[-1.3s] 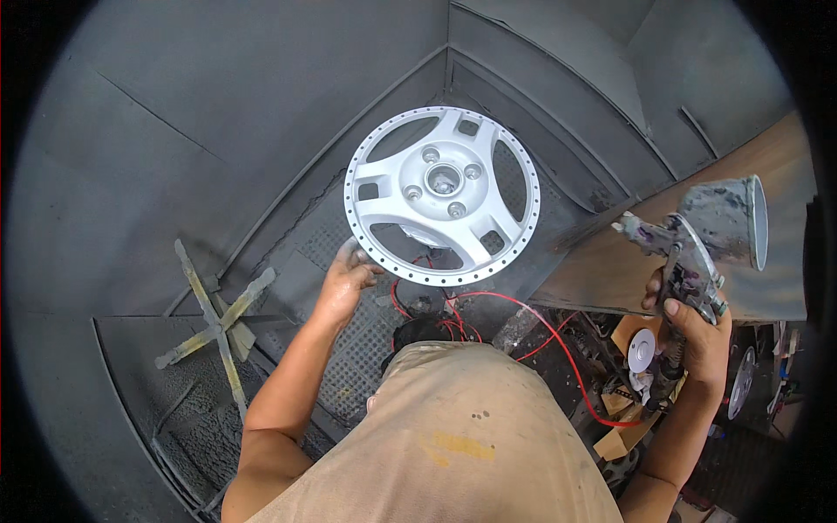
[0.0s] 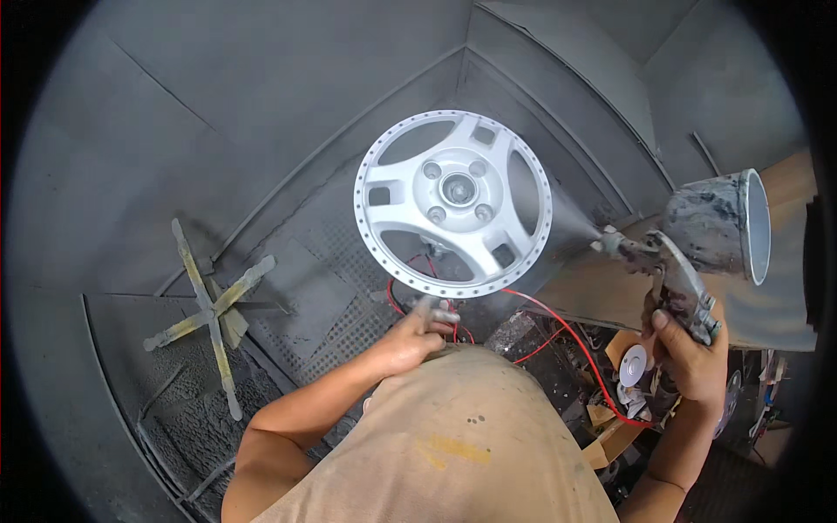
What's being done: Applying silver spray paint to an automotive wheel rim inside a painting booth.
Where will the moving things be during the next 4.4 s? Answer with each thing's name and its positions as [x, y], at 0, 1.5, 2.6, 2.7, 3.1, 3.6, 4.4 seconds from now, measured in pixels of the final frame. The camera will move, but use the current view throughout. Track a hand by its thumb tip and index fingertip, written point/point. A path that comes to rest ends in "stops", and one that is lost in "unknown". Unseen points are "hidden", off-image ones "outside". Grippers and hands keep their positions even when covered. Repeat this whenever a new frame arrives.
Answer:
silver wheel rim: [454, 201] [455, 203] [452, 197] [452, 196] [456, 197] [449, 214] [439, 220]
spray gun with metal cup: [687, 261] [690, 298] [691, 308] [681, 312] [699, 291] [678, 364] [677, 378]
left hand: [437, 336]/[444, 295] [403, 306]/[412, 289] [350, 264]/[350, 237] [342, 257]/[338, 231] [408, 311]/[419, 286] [349, 287]/[349, 256] [337, 286]/[347, 256]
right hand: [655, 321]/[659, 305] [660, 348]/[662, 319] [661, 357]/[659, 333] [652, 365]/[651, 336] [667, 330]/[670, 320] [636, 407]/[640, 387] [630, 419]/[635, 402]

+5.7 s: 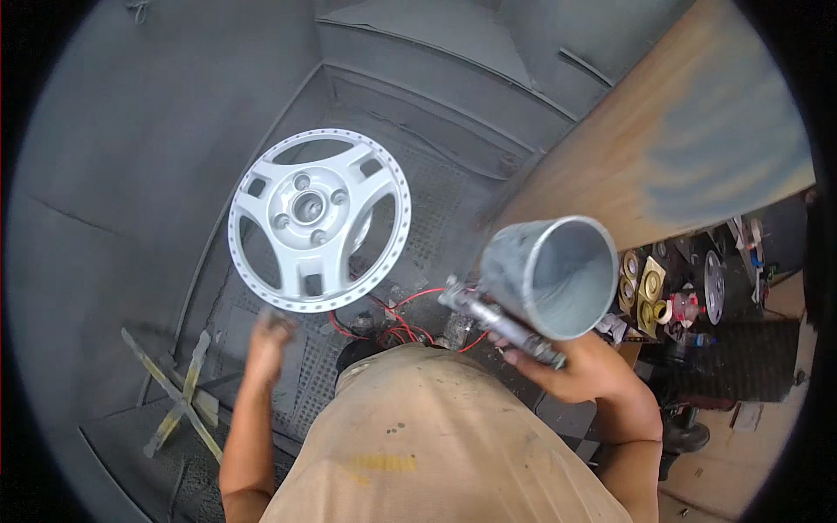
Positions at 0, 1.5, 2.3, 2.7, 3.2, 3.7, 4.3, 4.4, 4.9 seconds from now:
silver wheel rim: [318, 218] [329, 210] [326, 218] [331, 216] [338, 214] [342, 215] [340, 214] [341, 214] [333, 207]
spray gun with metal cup: [523, 303] [604, 254] [587, 262] [578, 266] [531, 274] [523, 138] [616, 213] [613, 230] [592, 276]
left hand: [287, 327]/[284, 303] [312, 318]/[301, 290] [354, 336]/[354, 305] [391, 361]/[404, 348] [393, 351]/[398, 347] [390, 345]/[396, 339] [273, 285]/[277, 258] [284, 294]/[286, 269] [384, 346]/[394, 321]
right hand: [522, 352]/[507, 310] [583, 313]/[590, 284] [567, 336]/[573, 289] [567, 335]/[569, 298] [535, 339]/[533, 324] [507, 202]/[517, 203] [595, 264]/[593, 254] [594, 274]/[594, 270] [574, 329]/[571, 311]

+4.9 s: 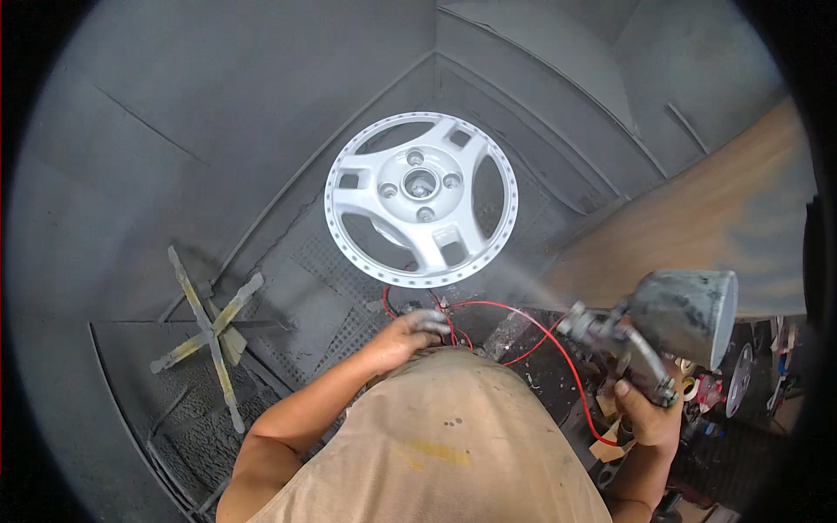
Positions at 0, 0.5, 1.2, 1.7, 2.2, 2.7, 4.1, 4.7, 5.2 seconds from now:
silver wheel rim: [421, 197] [406, 209] stops
spray gun with metal cup: [647, 340] [592, 278] [590, 273] [514, 363] [387, 499] [384, 498] [464, 506] [476, 511] [499, 500]
left hand: [430, 344]/[447, 323] [408, 322]/[418, 306] [432, 460]/[424, 455] [444, 479]/[438, 474] outside [516, 490]/[520, 486] outside stops
right hand: [616, 385]/[617, 367] [556, 314]/[563, 286] [575, 305]/[576, 276] [515, 392]/[501, 372] [417, 507]/[402, 503] [415, 498]/[407, 498] [495, 506]/[485, 500] [505, 515]/[493, 505] [524, 507]/[515, 496]

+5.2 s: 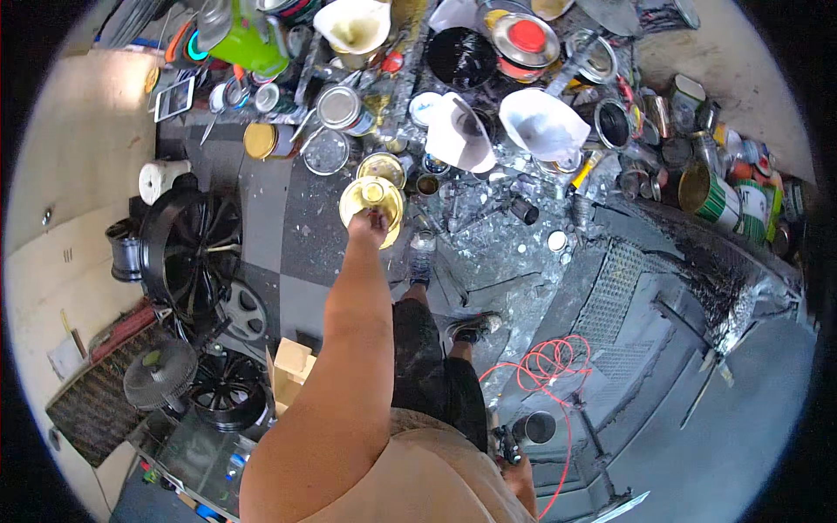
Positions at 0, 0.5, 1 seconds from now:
spray gun with metal cup: [519, 437] [520, 408] [525, 384]
paint can with gold top: [371, 208] [410, 231] [588, 364]
left hand: [366, 205]/[372, 204] [427, 237]/[406, 226] [565, 361]/[577, 343]
right hand: [496, 459]/[506, 448] [501, 431]/[511, 415] [508, 412]/[513, 397]

